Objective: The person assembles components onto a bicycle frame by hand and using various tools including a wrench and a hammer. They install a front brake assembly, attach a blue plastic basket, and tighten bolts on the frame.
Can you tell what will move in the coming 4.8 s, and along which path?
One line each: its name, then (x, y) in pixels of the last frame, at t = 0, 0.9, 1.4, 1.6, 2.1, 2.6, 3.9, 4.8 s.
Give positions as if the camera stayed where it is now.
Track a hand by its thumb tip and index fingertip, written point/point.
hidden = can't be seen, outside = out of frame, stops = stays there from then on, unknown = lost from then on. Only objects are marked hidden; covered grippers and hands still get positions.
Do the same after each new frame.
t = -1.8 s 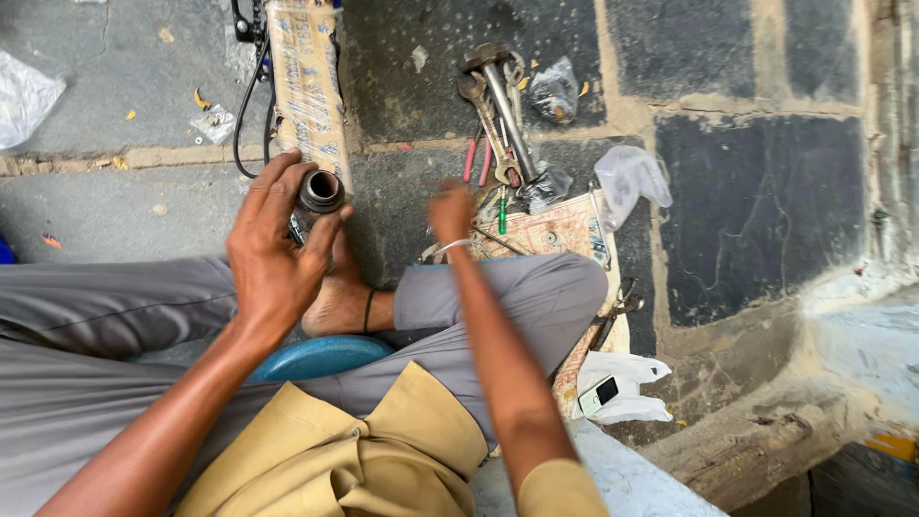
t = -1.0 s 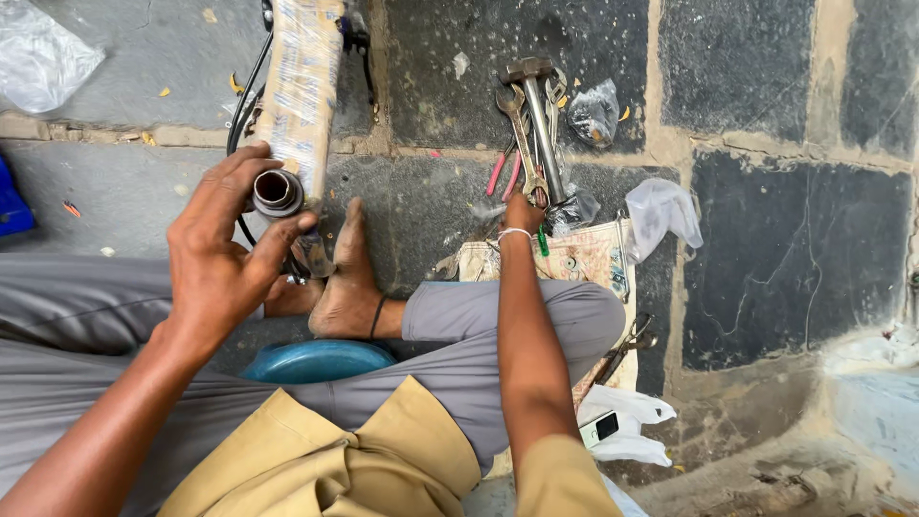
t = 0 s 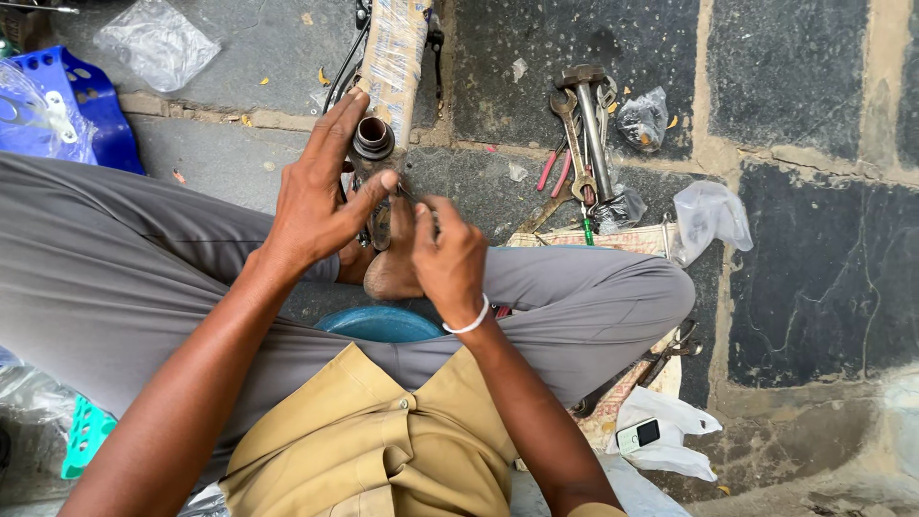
blue bicycle frame wrapped in cardboard: (392, 57) (398, 52) (404, 38) (401, 32) (398, 35) (404, 40) (393, 54) (397, 48)
black caliper brake: (359, 230) (371, 225) (377, 217) (375, 214) (372, 215) (369, 214) (360, 219) (363, 219)
left hand: (391, 177)/(359, 95) (363, 167)/(380, 179) (367, 165)/(381, 170) (365, 166)/(380, 169) (366, 167)/(376, 178) (366, 167)/(376, 176) (358, 168)/(367, 183) (362, 171)/(374, 179)
right hand: (420, 208)/(423, 201) (416, 210)/(413, 185) (413, 230)/(419, 198) (411, 235)/(416, 207) (404, 235)/(411, 229) (438, 131)/(430, 113) (414, 188)/(403, 190) (413, 178)/(404, 174)

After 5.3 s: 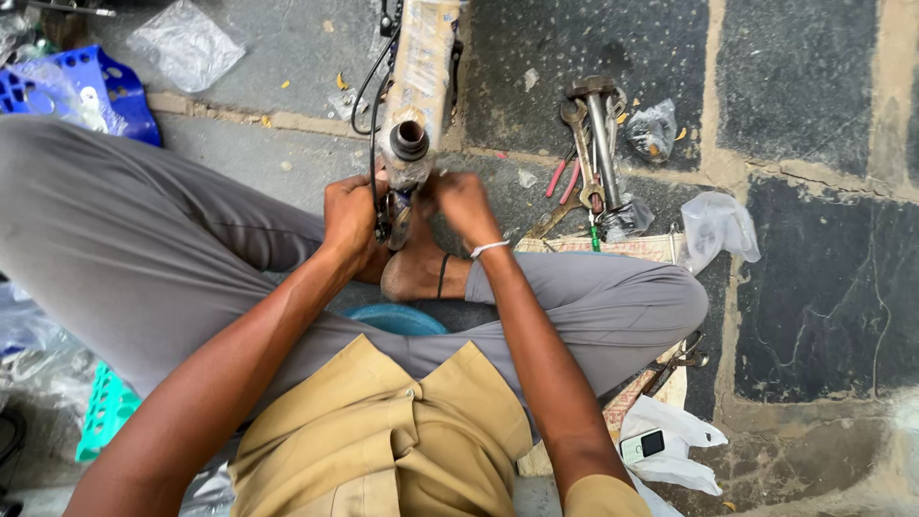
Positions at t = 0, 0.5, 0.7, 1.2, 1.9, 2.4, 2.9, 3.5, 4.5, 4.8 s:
blue bicycle frame wrapped in cardboard: (424, 60) (425, 59) (420, 60) (427, 53) (436, 28) (431, 20) (436, 40) (414, 51) stops
small open-ended spanner: hidden hidden (460, 171) (461, 177) hidden hidden hidden (520, 181) (470, 219) (469, 220)
left hand: (383, 176)/(394, 184) (387, 177)/(396, 187) (383, 177)/(394, 188) (383, 172)/(396, 185) (387, 173)/(397, 194) (392, 174)/(396, 202) (371, 177)/(380, 197) (385, 195)/(387, 218) (391, 195)/(399, 201) (393, 190)/(396, 202)
right hand: (432, 180)/(425, 191) (435, 179)/(431, 183) (436, 186)/(438, 177) (435, 192)/(435, 182) (430, 75)/(431, 50) (407, 91)/(413, 90) (417, 94)/(433, 100) (474, 181)/(477, 167) (452, 210)/(450, 231) (446, 225)/(434, 212)

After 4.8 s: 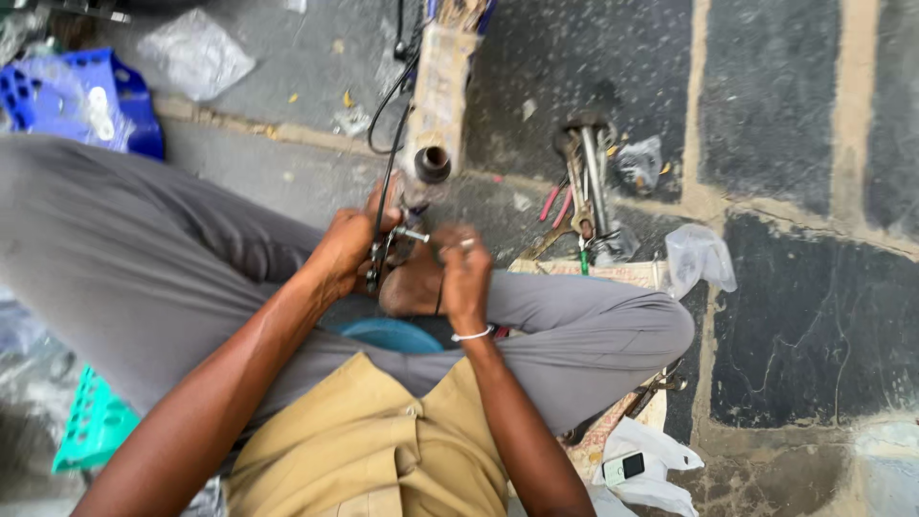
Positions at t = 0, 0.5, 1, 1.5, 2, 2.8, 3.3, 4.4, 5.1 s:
black caliper brake: (379, 256) (392, 262) (356, 281) (359, 290) (357, 291) (370, 272) (366, 276) (377, 277) (373, 415)
small open-ended spanner: (467, 244) (457, 261) (441, 288) (459, 305) (434, 310) (444, 294) (451, 281) (460, 282) (518, 253)
left hand: (397, 211)/(399, 223) (359, 232)/(389, 221) (281, 247)/(377, 275) (317, 293)/(394, 276) (325, 284)/(388, 256) (342, 246)/(407, 236) (329, 251)/(408, 237) (342, 256)/(414, 240) (355, 370)/(401, 357)
right hand: (445, 248)/(434, 235) (383, 292)/(396, 285) (416, 280)/(386, 281) (463, 325)/(451, 315) (438, 321)/(426, 329) (465, 253)/(468, 239) (436, 291)/(446, 276) (438, 285)/(452, 274) (494, 253)/(492, 248)

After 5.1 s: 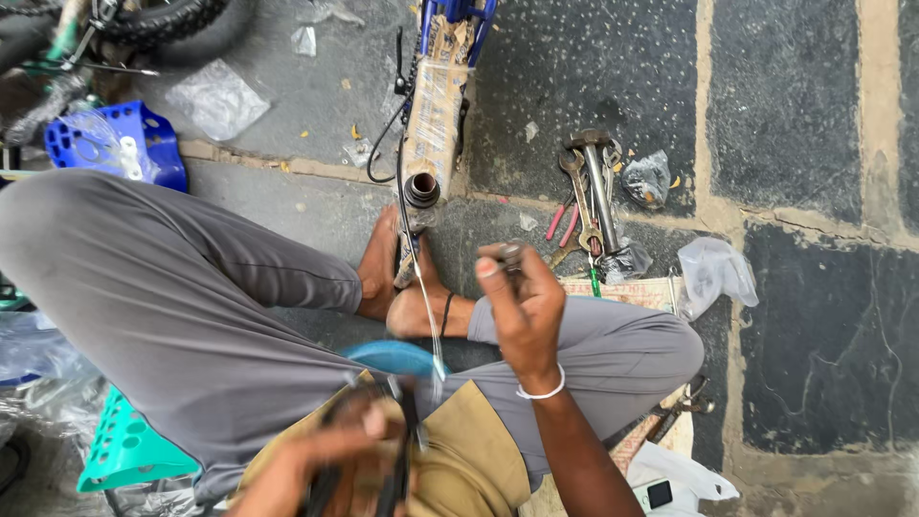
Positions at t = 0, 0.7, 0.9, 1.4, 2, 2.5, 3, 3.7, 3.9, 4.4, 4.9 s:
blue bicycle frame wrapped in cardboard: (435, 108) (435, 108) (435, 108) (435, 108) (435, 108) (435, 108) (435, 108) (435, 109) (435, 109) (439, 117) (456, 102)
black caliper brake: (366, 424) (363, 337) (364, 339) (375, 346) (274, 95) (282, 171) (269, 196) stops
small open-ended spanner: (508, 263) (448, 351) (450, 344) (457, 323) (500, 248) (490, 258) hidden hidden hidden hidden (489, 227)
left hand: (350, 380)/(398, 368) (352, 398)/(388, 292) (358, 397)/(388, 292) (378, 413)/(393, 296) (311, 114)/(244, 84) (313, 184)/(234, 138) (335, 155)/(313, 155) (420, 264)/(430, 202) (430, 258)/(424, 204) (431, 244)/(421, 208) (428, 242)/(409, 186)
right hand: (484, 264)/(483, 259) (452, 341)/(442, 298) (450, 344)/(437, 297) (419, 306)/(404, 303) (491, 244)/(498, 247) (496, 263)/(502, 262) (390, 183)/(402, 156) (406, 186)/(417, 154) (406, 187)/(411, 159) (416, 181)/(427, 152) (497, 218)/(492, 209)

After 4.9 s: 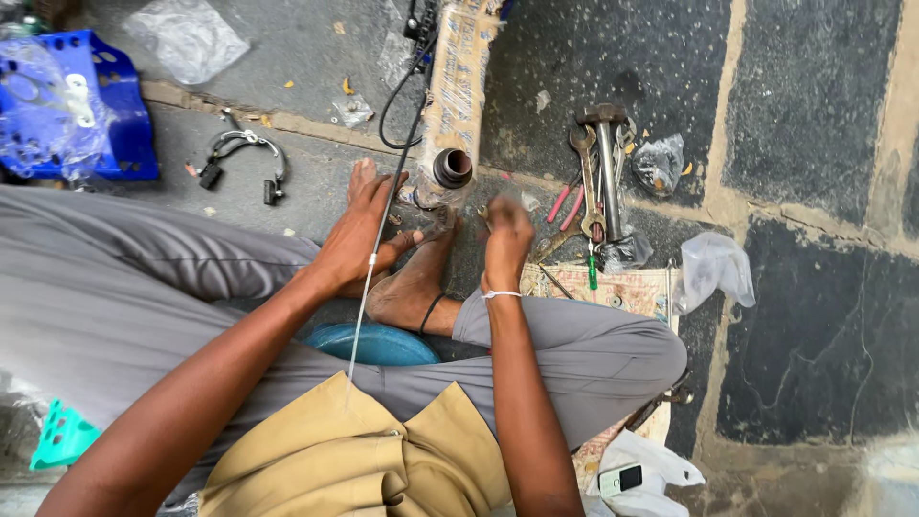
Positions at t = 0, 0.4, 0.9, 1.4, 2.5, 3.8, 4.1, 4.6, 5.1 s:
blue bicycle frame wrapped in cardboard: (458, 79) (445, 78) (448, 79) (439, 100) (449, 120) (433, 104) stops
small open-ended spanner: (484, 217) (489, 243) stops
left hand: (419, 239)/(401, 174) (424, 227)/(401, 192) (425, 221)/(399, 191) (345, 156)/(343, 149) (528, 382)/(544, 332) (252, 234)/(236, 226) (270, 238)/(251, 229) (394, 252)/(366, 194) (392, 274)/(375, 231)
right hand: (495, 211)/(489, 199) (429, 231)/(432, 224) (429, 228)/(436, 221) (419, 234)/(435, 227) (425, 239)/(437, 238) (468, 241)/(472, 236) (534, 248)/(536, 244) (687, 408)/(696, 408) (559, 421)/(564, 414)

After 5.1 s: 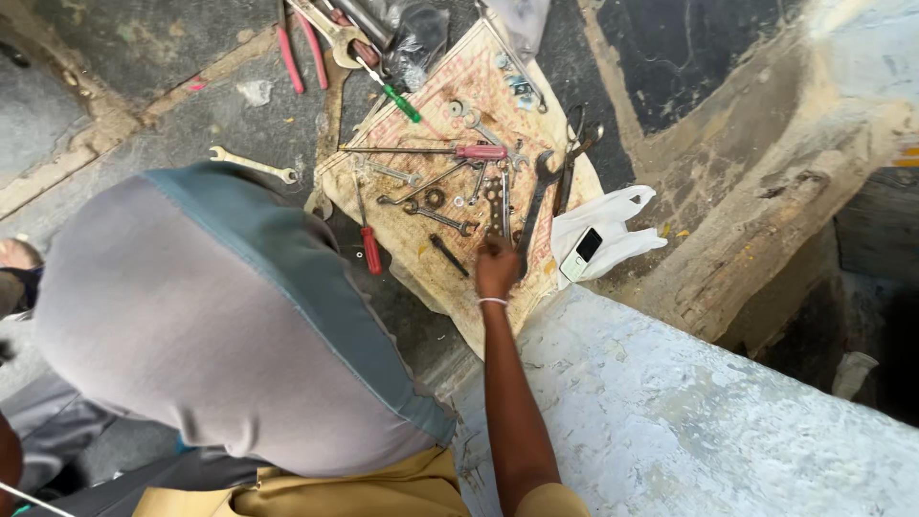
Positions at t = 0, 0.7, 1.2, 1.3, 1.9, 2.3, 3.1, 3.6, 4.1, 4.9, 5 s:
steel punch: (497, 213) (353, 307) (124, 457) (113, 451) outside outside outside outside outside outside outside
large open-ended wrench: (319, 20) (319, 20) outside (296, 1) (277, 84) (168, 448) (109, 492) (116, 464) (75, 454) (188, 407) (168, 407)
left hand: (128, 303)/(58, 273) (172, 374)/(185, 308) (25, 470)/(87, 443) (89, 462)/(108, 427) outside outside outside (16, 256)/outside (19, 256)/outside outside outside
right hand: (484, 250)/(484, 241) (430, 194)/(433, 185) (297, 26)/(310, 18) (317, 42)/(325, 19) (262, 126)/(277, 152) (195, 422)/(183, 371) (166, 450)/(113, 407) (143, 426)/(123, 407) (98, 406)/(72, 376) (198, 380)/(154, 343) (184, 368)/(151, 337)

